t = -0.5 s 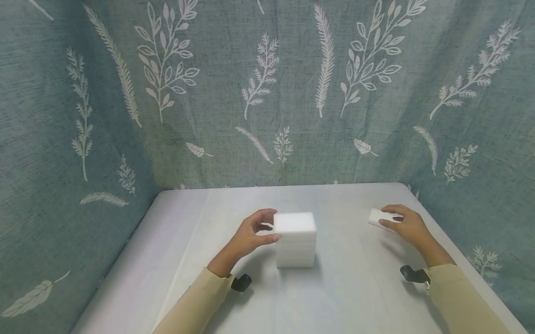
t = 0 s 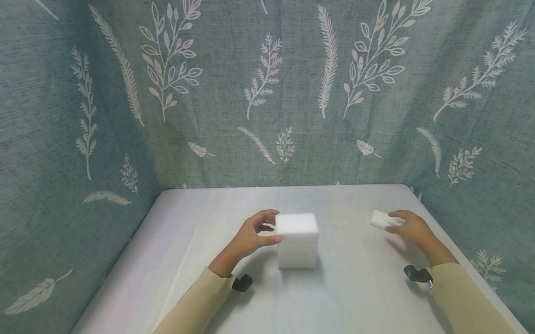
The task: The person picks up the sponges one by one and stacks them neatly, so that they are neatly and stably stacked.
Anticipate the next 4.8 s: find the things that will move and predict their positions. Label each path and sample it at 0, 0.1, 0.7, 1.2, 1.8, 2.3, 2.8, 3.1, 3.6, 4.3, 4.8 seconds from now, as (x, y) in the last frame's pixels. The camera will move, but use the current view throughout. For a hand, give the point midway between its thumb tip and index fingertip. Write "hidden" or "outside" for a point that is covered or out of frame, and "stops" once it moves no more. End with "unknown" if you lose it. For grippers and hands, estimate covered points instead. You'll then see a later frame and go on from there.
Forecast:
white rectangular sponge: (386, 221) (386, 221) (386, 221) (386, 221) (383, 219) (379, 218) (373, 217) (367, 213) (359, 210) (345, 206) (335, 205)
right hand: (380, 221) (381, 223) (384, 226) (384, 226) (379, 221) (375, 220) (369, 218) (363, 216) (355, 213) (341, 209) (330, 209)

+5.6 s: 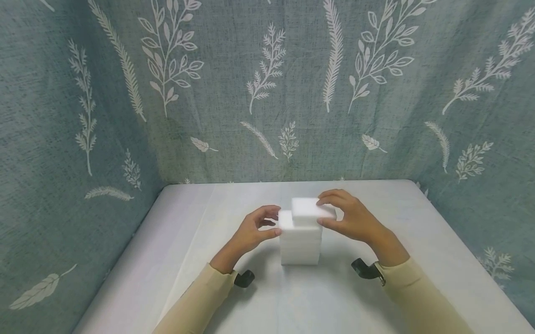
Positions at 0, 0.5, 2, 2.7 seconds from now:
white rectangular sponge: (313, 211) (301, 215) stops
right hand: (311, 214) (299, 216) (298, 221) (297, 221)

